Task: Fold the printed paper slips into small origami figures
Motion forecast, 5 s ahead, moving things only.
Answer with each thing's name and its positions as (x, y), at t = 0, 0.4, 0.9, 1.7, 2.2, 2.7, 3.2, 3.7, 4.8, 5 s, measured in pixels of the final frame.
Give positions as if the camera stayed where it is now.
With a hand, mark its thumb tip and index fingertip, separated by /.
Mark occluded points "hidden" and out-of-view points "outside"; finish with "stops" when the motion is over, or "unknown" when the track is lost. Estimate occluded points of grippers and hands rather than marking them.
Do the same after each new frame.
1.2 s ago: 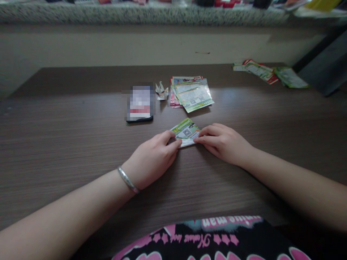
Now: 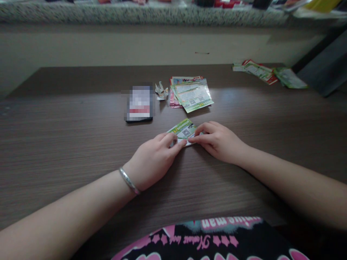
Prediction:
left hand: (175, 151)/(185, 144) (176, 151)/(184, 142) (184, 156)/(189, 142) (184, 157)/(186, 143) (185, 158)/(191, 142) (187, 160)/(191, 142) stops
right hand: (199, 142)/(189, 142) (199, 142)/(189, 142) (202, 143)/(194, 142) (201, 142)/(194, 142) (205, 138)/(200, 137) (203, 146)/(192, 142) (205, 144)/(195, 143) (209, 143)/(203, 143) (218, 140)/(214, 143) (214, 141)/(205, 141)

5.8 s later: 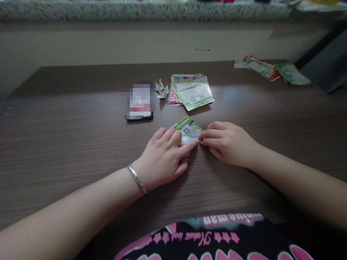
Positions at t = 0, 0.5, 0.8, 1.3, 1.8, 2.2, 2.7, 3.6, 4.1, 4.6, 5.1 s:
green and white printed paper slip: (188, 131) (189, 129) (189, 128) (189, 128) (188, 129) (188, 129) (188, 129) (188, 130) (187, 133) (194, 134) (195, 146)
left hand: (188, 158)/(196, 142) (189, 160)/(199, 142) (189, 159)/(199, 143) (186, 159)/(193, 144) (181, 159)/(187, 146) (178, 156)/(181, 146) (172, 157)/(177, 145) (181, 155)/(192, 148) (171, 155)/(179, 156) (177, 156)/(189, 144) (176, 154)/(184, 142)
right hand: (207, 145)/(201, 146) (206, 144)/(203, 146) (206, 144)/(201, 146) (207, 144)/(202, 146) (208, 144)/(202, 146) (208, 144)/(203, 146) (209, 144)/(204, 146) (206, 145)/(200, 144) (209, 146)/(201, 145) (210, 154)/(202, 154) (214, 151)/(200, 148)

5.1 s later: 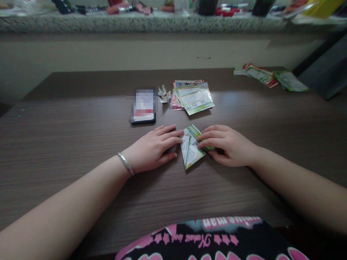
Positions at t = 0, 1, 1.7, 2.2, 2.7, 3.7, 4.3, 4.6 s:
green and white printed paper slip: (192, 146) (199, 139) (202, 139) (202, 139) (201, 138) (201, 139) (199, 138) (198, 137)
left hand: (176, 153)/(183, 143) (184, 171)/(193, 149) (183, 164)/(197, 151) (184, 166)/(196, 149) (182, 158)/(195, 148) (181, 157)/(193, 149) stops
right hand: (210, 151)/(198, 148) (210, 152)/(209, 151) (208, 141)/(209, 142) (206, 140)/(210, 142) (206, 139)/(209, 140) (207, 139)/(210, 140) (200, 143)/(205, 143) (197, 143)/(203, 144)

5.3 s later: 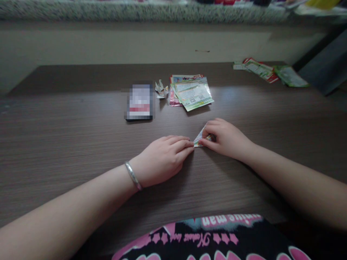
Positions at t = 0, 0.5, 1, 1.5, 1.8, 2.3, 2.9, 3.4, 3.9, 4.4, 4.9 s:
green and white printed paper slip: (200, 137) (201, 138) (201, 135) (192, 133) (195, 132) (197, 132) (198, 132) (195, 129) stops
left hand: (186, 158)/(195, 150) (178, 157)/(192, 153) (182, 161)/(198, 150) (178, 163)/(186, 154) (184, 167)/(191, 154) (186, 165)/(196, 154) (187, 168)/(196, 155) (186, 163)/(194, 152) (186, 162)/(193, 150) (186, 163)/(194, 152) (184, 165)/(194, 154)
right hand: (199, 141)/(205, 141) (199, 143)/(205, 142) (198, 143)/(204, 142) (200, 137)/(201, 129) (202, 133)/(203, 126) (204, 131)/(205, 128) (203, 131)/(207, 132) (202, 147)/(194, 146) (201, 149)/(195, 147) (206, 145)/(199, 143) (211, 139)/(205, 139)

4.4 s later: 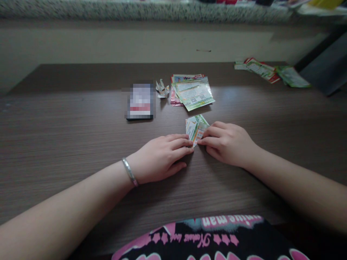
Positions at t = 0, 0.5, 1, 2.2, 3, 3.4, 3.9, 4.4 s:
left hand: (186, 164)/(194, 152) (184, 165)/(194, 154) (182, 167)/(193, 155) (186, 164)/(194, 154) (187, 166)/(195, 152) (184, 171)/(192, 157) (183, 170)/(192, 159) (181, 155)/(190, 149)
right hand: (206, 145)/(200, 144) (212, 139)/(205, 139) (216, 132)/(210, 133) (205, 148)/(196, 149) (206, 143)/(196, 145) (206, 143)/(197, 144) (207, 142)/(197, 144) (208, 145)/(197, 146)

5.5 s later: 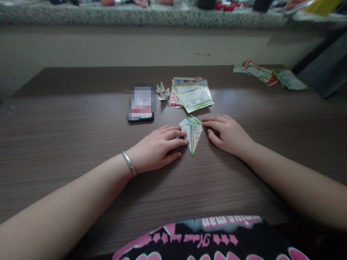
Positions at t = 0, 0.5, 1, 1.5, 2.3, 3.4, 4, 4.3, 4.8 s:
green and white printed paper slip: (192, 133) (192, 135) (192, 136) (194, 137) (192, 142) (191, 141) (191, 141) (191, 135) (190, 134)
left hand: (180, 153)/(191, 144) (183, 153)/(193, 151) (181, 154)/(193, 146) (181, 155)/(191, 140) (177, 140)/(185, 123) (178, 149)/(181, 142) (175, 143)/(173, 144) (174, 142)/(170, 144) (181, 140)/(169, 141)
right hand: (209, 131)/(200, 126) (200, 141)/(192, 125) (206, 132)/(203, 133) (202, 142)/(201, 137) (200, 149)/(195, 139) (208, 147)/(200, 139) (212, 143)/(207, 143) (213, 141)/(212, 144) (197, 139)/(209, 141)

